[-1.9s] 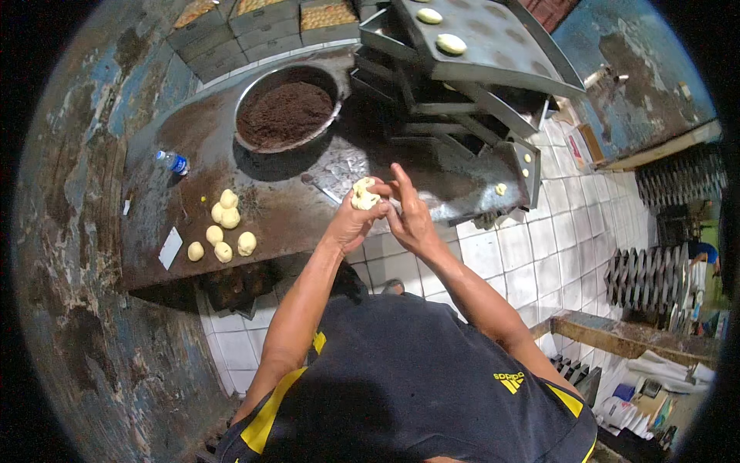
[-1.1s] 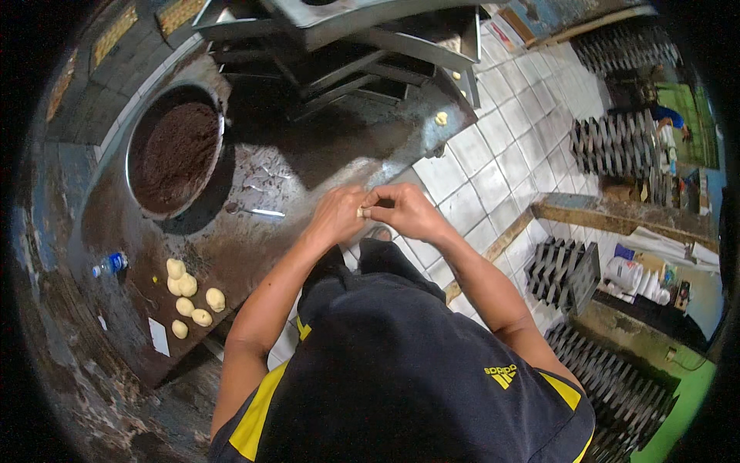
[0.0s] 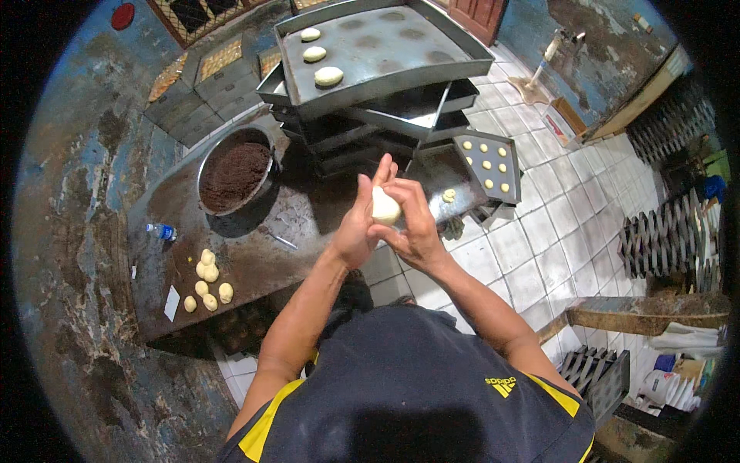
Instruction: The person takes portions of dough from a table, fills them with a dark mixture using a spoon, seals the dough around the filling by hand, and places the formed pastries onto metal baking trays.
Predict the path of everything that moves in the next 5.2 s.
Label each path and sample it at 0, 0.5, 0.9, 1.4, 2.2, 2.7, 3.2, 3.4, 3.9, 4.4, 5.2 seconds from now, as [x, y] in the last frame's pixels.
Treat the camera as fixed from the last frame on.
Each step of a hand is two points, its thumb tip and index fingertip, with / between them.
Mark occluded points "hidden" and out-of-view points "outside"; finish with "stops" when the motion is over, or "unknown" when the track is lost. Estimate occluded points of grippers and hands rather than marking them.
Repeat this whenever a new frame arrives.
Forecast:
pale dough ball: [384, 206] [369, 32] [363, 36] [356, 40] stops
pale dough ball: [208, 257] [208, 257] [208, 257] [208, 257] [213, 257] [207, 239] [261, 251] [262, 284] [195, 244] [197, 229] [243, 244]
metal spoon: [279, 238] [279, 238] [279, 238] [279, 238] [279, 238] [279, 238] [279, 238] [279, 238] [236, 197] [234, 206] [261, 240]
left hand: [359, 176]/[393, 161] [298, 118]/[288, 94] [252, 141]/[251, 126] [249, 182]/[243, 166] [227, 278]/[209, 272] [208, 231]/[221, 227] [271, 269]/[268, 264] [271, 278]/[272, 270] [208, 243]/[199, 234] [208, 229]/[197, 220] [267, 250]/[252, 231]
right hand: [369, 231]/[385, 191] [351, 35]/[362, 28] [365, 51]/[370, 44] [325, 7]/[329, 8] [213, 257]/[217, 249] [211, 238]/[211, 227] [271, 257]/[271, 249] [261, 268]/[262, 265] [240, 202]/[242, 199] [235, 201]/[234, 207] [250, 238]/[243, 218]

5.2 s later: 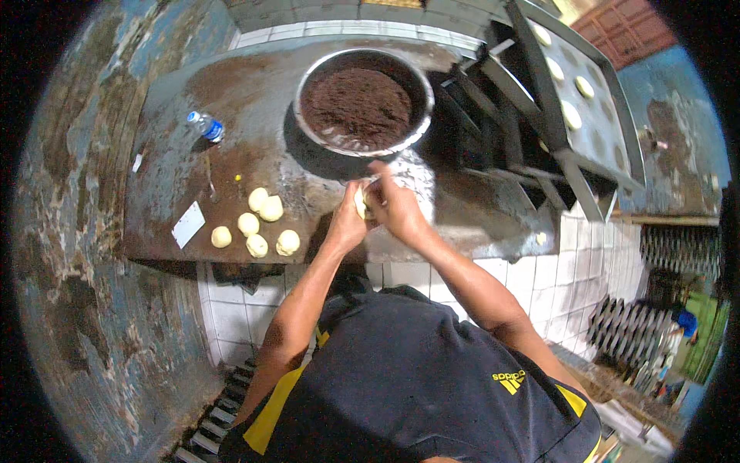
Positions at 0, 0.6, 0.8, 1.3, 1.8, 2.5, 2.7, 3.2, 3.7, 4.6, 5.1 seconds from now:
pale dough ball: [363, 203] [490, 288] [479, 294] [465, 264] [538, 287] [635, 108] [602, 99] [605, 103] stops
pale dough ball: [288, 242] [288, 242] [288, 242] [288, 242] [288, 242] [288, 242] [288, 242] [288, 242] [288, 242] [285, 248] [381, 239]
left hand: [379, 216]/[367, 184] [490, 283]/[490, 229] [465, 282]/[495, 261] [468, 260]/[465, 252] [534, 267]/[534, 260] [558, 142]/[541, 96] [481, 108]/[474, 78] [461, 107]/[453, 81] [429, 219]/[418, 181] [282, 270]/[279, 265] [364, 216]/[374, 224]
right hand: [374, 198]/[374, 169] [485, 272]/[483, 259] [468, 290]/[471, 279] [536, 242]/[542, 236] [560, 273]/[570, 253] [620, 105]/[628, 101] [595, 100]/[597, 101] [590, 85]/[594, 82] [621, 44]/[595, 32] [290, 246]/[291, 235] [380, 246]/[376, 237]

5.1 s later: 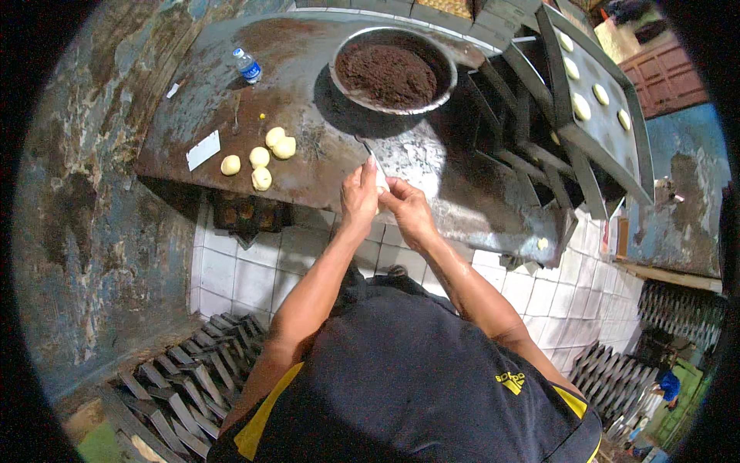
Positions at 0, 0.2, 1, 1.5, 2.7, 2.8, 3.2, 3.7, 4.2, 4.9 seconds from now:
pale dough ball: [379, 179] [396, 196] [315, 107] [314, 98] [454, 208] [473, 232] [491, 248] [551, 215] [613, 73] [598, 73]
metal spoon: [365, 146] [365, 146] [392, 106] [366, 101] [402, 170] stops
left hand: [369, 160]/[378, 174] [362, 192]/[361, 190] [329, 117]/[322, 102] [324, 106]/[317, 88] [478, 215]/[480, 204] [488, 245]/[494, 220] [507, 258]/[513, 216] [565, 189]/[572, 187] [533, 84]/[525, 57] [452, 87]/[452, 62]
right hand: [377, 191]/[376, 185] [390, 197]/[391, 188] [401, 113]/[403, 116] [377, 98]/[373, 103] [472, 221]/[493, 210] [485, 238]/[491, 220] [521, 258]/[541, 228] [561, 219]/[549, 199] [604, 69]/[613, 69] [603, 58]/[595, 60]

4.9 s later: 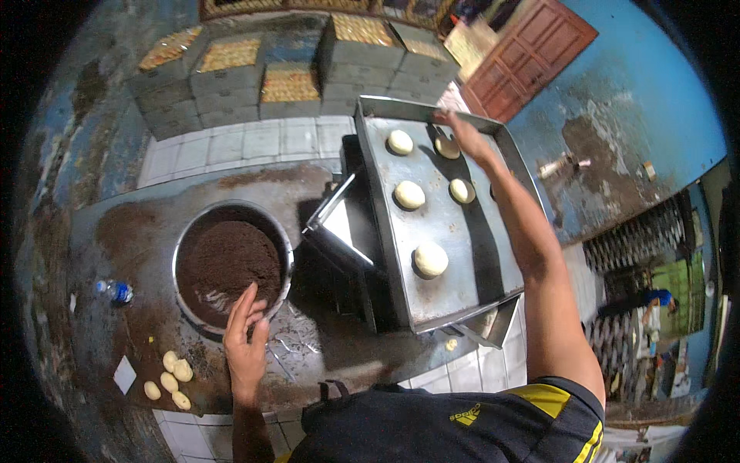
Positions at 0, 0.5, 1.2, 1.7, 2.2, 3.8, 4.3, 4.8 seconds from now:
pale dough ball: [170, 361] [170, 361] [163, 353] [241, 385] [276, 414] [203, 308] [226, 355] [307, 408]
metal spoon: [277, 365] [277, 365] [277, 365] [277, 365] [277, 365] [222, 333] [277, 367] [309, 389]
left hand: [263, 322]/[251, 288] [274, 400]/[261, 381] [209, 382]/[201, 374] [226, 373]/[242, 369] [283, 407]/[283, 396] [205, 312]/[195, 298] [241, 364]/[227, 343] [326, 402]/[314, 389]
right hand: [445, 113]/[436, 113] [156, 145]/[196, 148] [156, 348]/[159, 336] [245, 395]/[246, 383] [279, 426]/[275, 417] [244, 358]/[231, 339] [287, 369]/[289, 373] [331, 419]/[327, 402]

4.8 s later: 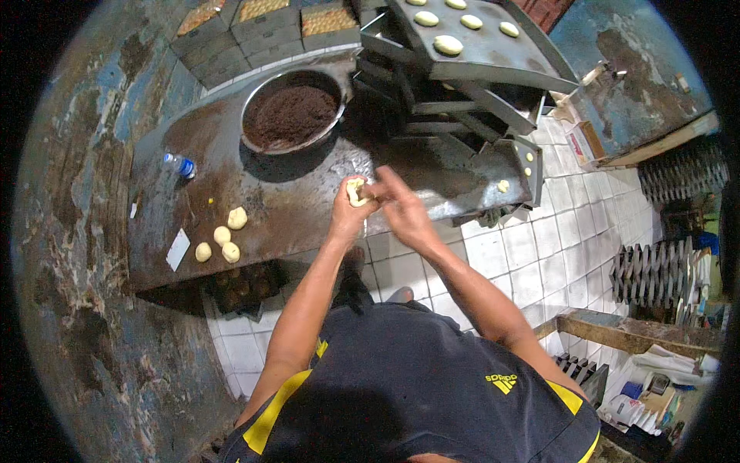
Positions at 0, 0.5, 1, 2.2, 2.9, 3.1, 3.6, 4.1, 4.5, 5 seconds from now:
pale dough ball: [357, 192] [441, 195] [460, 207] hidden [470, 3] stops
pale dough ball: [237, 219] [237, 219] [237, 219] [237, 219] [237, 219] [237, 219] [241, 220] [250, 195] [334, 214] [315, 221]
metal spoon: [364, 226] [364, 226] [364, 226] [364, 226] [364, 226] [364, 226] [364, 226] [365, 217] [365, 211] [365, 204]
left hand: [378, 196]/[367, 181] [455, 201]/[451, 186] [475, 208]/[475, 194] [336, 66]/[323, 67] [307, 189]/[289, 169] [327, 176]/[313, 158] [263, 272]/[257, 267] [240, 195]/[257, 194] [312, 200]/[325, 202] [329, 230]/[322, 208]
right hand: [380, 202]/[377, 172] [452, 197]/[446, 188] [472, 205]/[471, 176] [479, 15]/[482, 12] outside outside [243, 213]/[245, 204] [254, 206]/[254, 191] [336, 212]/[337, 202] [362, 218]/[368, 213]

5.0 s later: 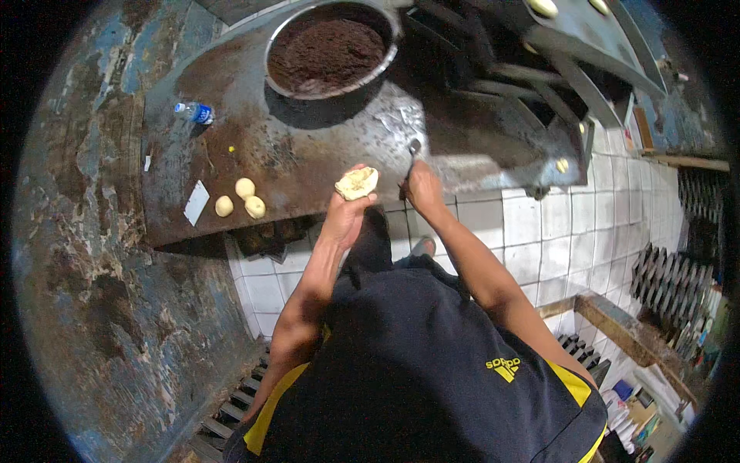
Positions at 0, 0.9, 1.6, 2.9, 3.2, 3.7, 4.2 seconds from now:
pale dough ball: [356, 183] [251, 121] [275, 115] [458, 201] [479, 190] [519, 197] [565, 190]
metal spoon: [412, 160] [314, 90] [329, 126] [353, 154] stops
left hand: [372, 195]/[365, 166] [265, 117]/[256, 108] [286, 118]/[276, 107] [462, 205]/[463, 192] [496, 172]/[498, 175] [550, 203]/[537, 184] [605, 185]/[601, 143]
right hand: [408, 176]/[415, 171] [322, 95]/[323, 100] [338, 136]/[330, 125] [498, 206]/[492, 196] [562, 167]/[562, 168] [544, 193]/[542, 173] [611, 187]/[593, 178]

